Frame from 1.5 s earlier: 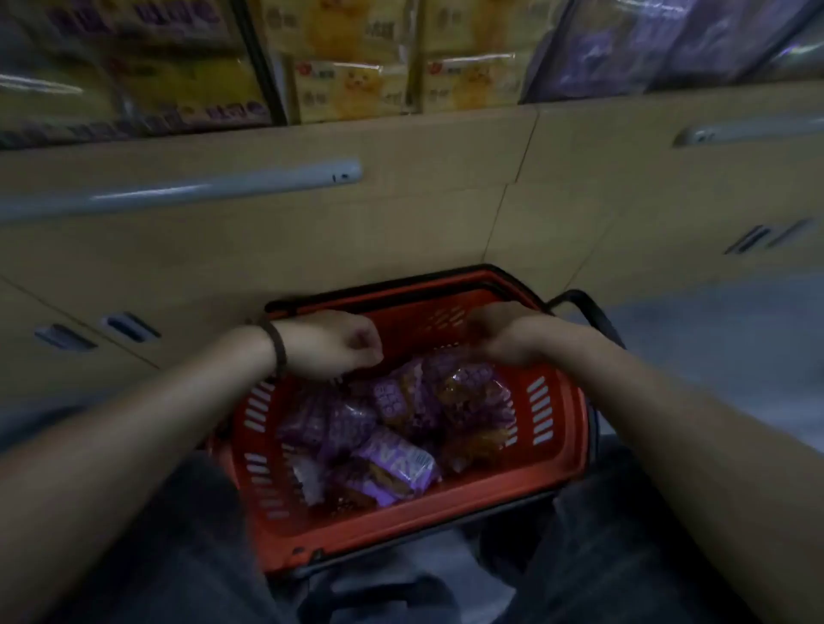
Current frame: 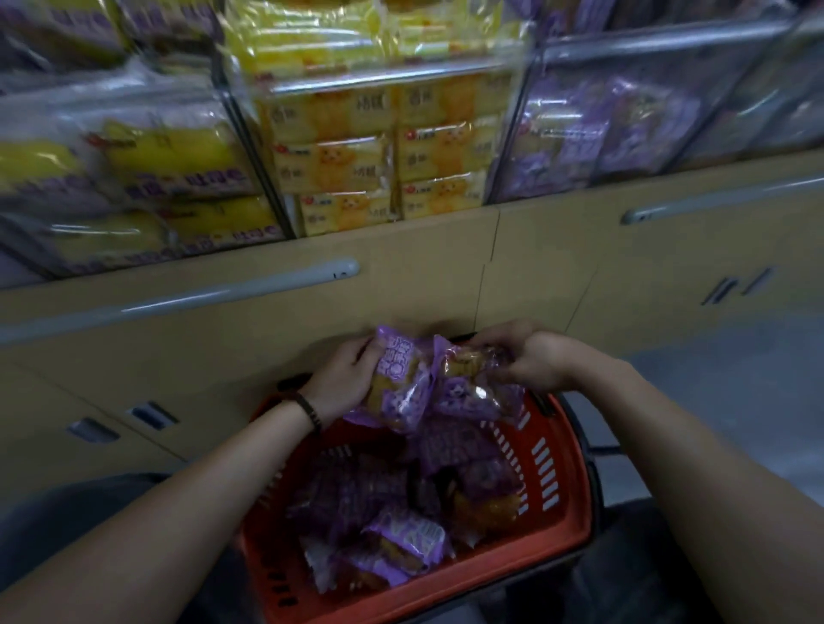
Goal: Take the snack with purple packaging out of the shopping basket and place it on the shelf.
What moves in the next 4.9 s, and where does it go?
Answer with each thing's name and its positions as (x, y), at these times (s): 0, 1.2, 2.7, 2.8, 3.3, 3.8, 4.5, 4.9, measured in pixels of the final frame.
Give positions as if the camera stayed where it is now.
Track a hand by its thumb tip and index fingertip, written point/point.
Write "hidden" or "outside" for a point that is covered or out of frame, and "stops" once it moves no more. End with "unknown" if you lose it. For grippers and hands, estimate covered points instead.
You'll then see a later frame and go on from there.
purple snack packet: (393, 380) outside outside outside outside stops
purple snack packet: (474, 382) outside outside stops
purple snack packet: (376, 493) (376, 493) (376, 493) (376, 493) (376, 493) (376, 493) (376, 493) (325, 516)
purple snack packet: (407, 537) hidden hidden hidden hidden hidden (389, 500) (385, 496)
left hand: (385, 335)/(395, 360) outside outside outside outside (460, 244)/(470, 217) (367, 524)/(381, 481) (359, 514)/(376, 456)
right hand: (477, 380)/(464, 353) outside outside outside outside (497, 198)/(503, 199) (410, 541)/(412, 504) (405, 517)/(421, 518)

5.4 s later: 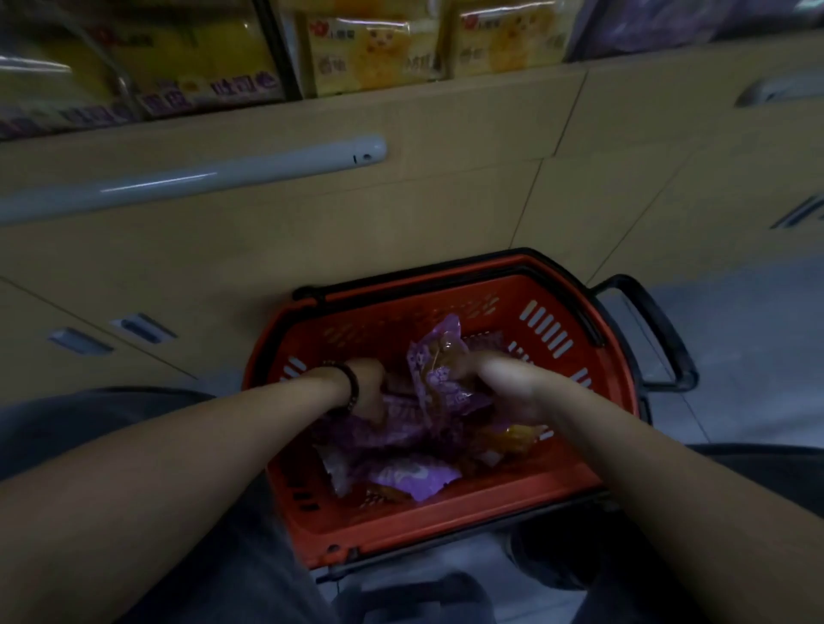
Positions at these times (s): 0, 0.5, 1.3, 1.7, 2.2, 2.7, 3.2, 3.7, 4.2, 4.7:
purple snack packet: (386, 422) (423, 341) (464, 266) (652, 39) hidden outside outside outside outside outside
purple snack packet: (442, 369) (508, 280) (558, 216) outside hidden outside outside stops
left hand: (379, 422)/(385, 395) (399, 356)/(430, 324) (456, 283)/(456, 231) (720, 55)/outside unknown
right hand: (448, 377)/(440, 386) (521, 280)/(505, 283) (584, 232)/(573, 206) outside unknown

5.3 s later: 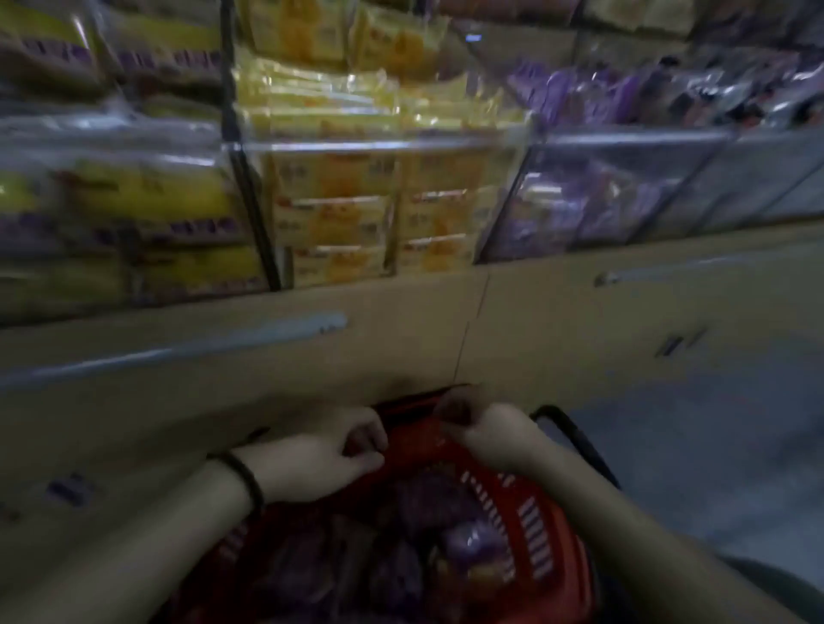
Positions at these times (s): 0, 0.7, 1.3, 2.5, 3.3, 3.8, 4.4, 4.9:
purple snack packet: (431, 499) (431, 499) (395, 484) (334, 477) (355, 510) (403, 469) outside (493, 6)
purple snack packet: (474, 540) (474, 540) (474, 540) (423, 466) (415, 458) (437, 435) outside (597, 110)
left hand: (388, 460)/(382, 456) (343, 537)/(326, 528) (393, 528)/(381, 488) (346, 486)/(326, 481) (399, 484)/(386, 451) (458, 475)/(433, 406) (519, 3)/outside (484, 43)/outside
right hand: (437, 425)/(433, 419) (446, 505)/(461, 501) (398, 447)/(404, 470) (442, 453)/(442, 471) (451, 386)/(438, 468) (469, 486)/(442, 417) (697, 7)/outside (608, 115)/(597, 98)

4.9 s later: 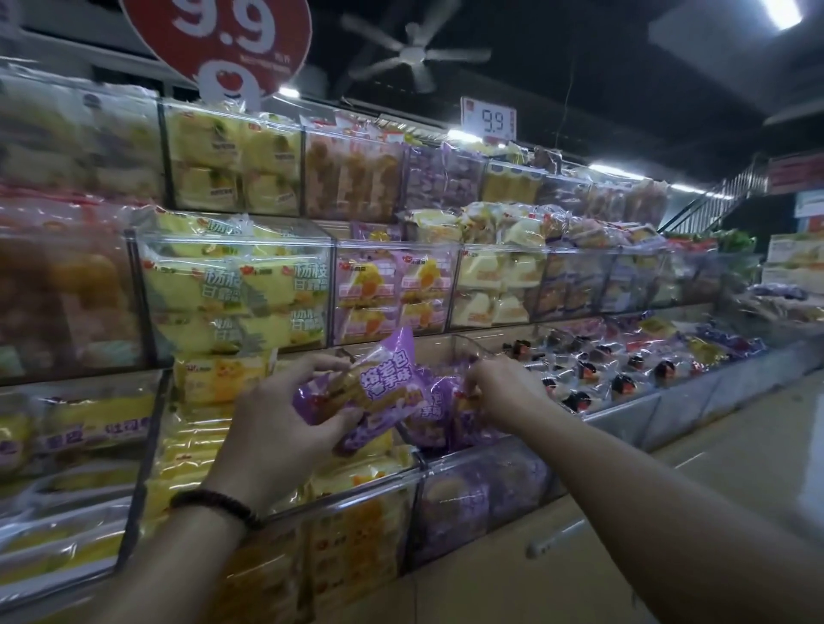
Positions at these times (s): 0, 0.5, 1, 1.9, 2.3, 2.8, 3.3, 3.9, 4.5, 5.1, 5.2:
purple snack packet: (367, 390) (363, 389) (433, 390) (406, 420) hidden hidden hidden hidden hidden hidden hidden
purple snack packet: (471, 412) (478, 430) (478, 430) (478, 430) hidden hidden hidden hidden hidden hidden hidden
left hand: (363, 416)/(358, 373) (353, 405)/(346, 359) (344, 392)/(348, 391) (327, 372)/(327, 365) outside outside outside outside outside outside outside
right hand: (484, 407)/(471, 394) (371, 398)/(352, 337) (453, 372)/(436, 353) (429, 487)/(433, 488) outside outside outside outside outside outside outside

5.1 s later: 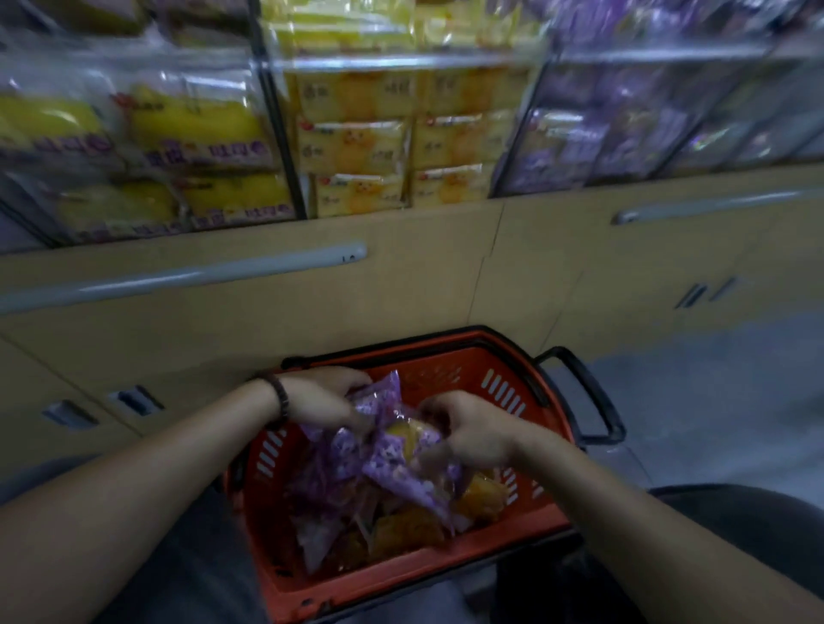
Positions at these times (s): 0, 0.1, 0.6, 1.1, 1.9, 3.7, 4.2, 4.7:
purple snack packet: (354, 428) (358, 418) (511, 76) outside outside hidden hidden (597, 1)
purple snack packet: (412, 463) (424, 442) outside outside hidden hidden hidden (693, 12)
purple snack packet: (322, 486) (322, 486) hidden hidden hidden (361, 457) (345, 429) (386, 329)
left hand: (368, 433)/(368, 410) (381, 419)/(378, 391) (514, 90)/(487, 46) outside outside unknown
right hand: (412, 468)/(413, 434) (427, 441)/(429, 414) (713, 21)/outside outside outside (295, 500)/(330, 438) (343, 453)/(342, 444) (400, 296)/(406, 314)

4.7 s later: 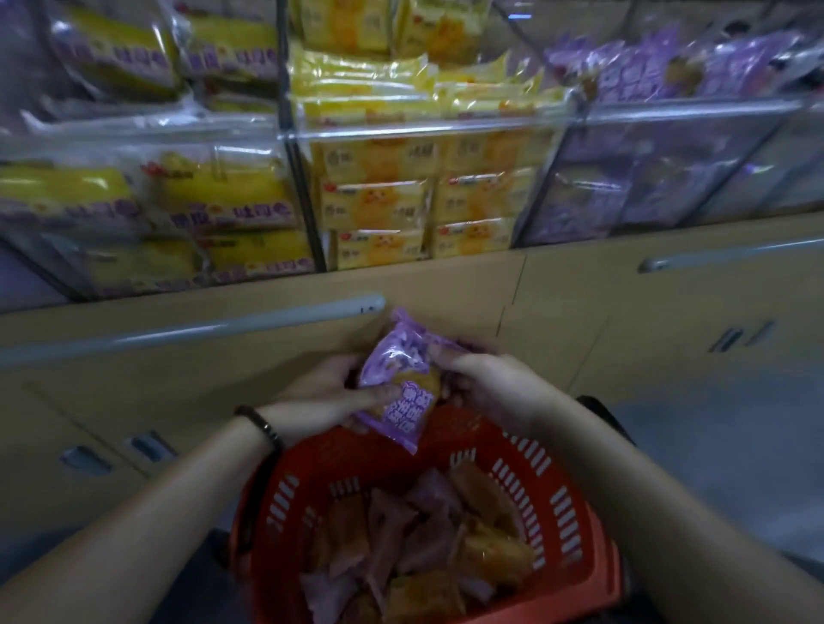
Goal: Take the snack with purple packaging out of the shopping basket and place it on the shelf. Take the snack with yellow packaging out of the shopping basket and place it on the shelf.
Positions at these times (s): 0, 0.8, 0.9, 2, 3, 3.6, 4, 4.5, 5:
purple snack packet: (404, 382) (499, 170) (510, 117) outside (561, 39) (561, 39) (555, 29) (547, 15) (538, 0)
left hand: (410, 391)/(398, 381) (511, 163)/(507, 78) (524, 103)/(533, 16) outside (475, 306)/(468, 283) unknown
right hand: (421, 354)/(425, 368) (593, 118)/(603, 67) (621, 56)/outside (641, 68)/(640, 69) (497, 216)/(506, 216) unknown

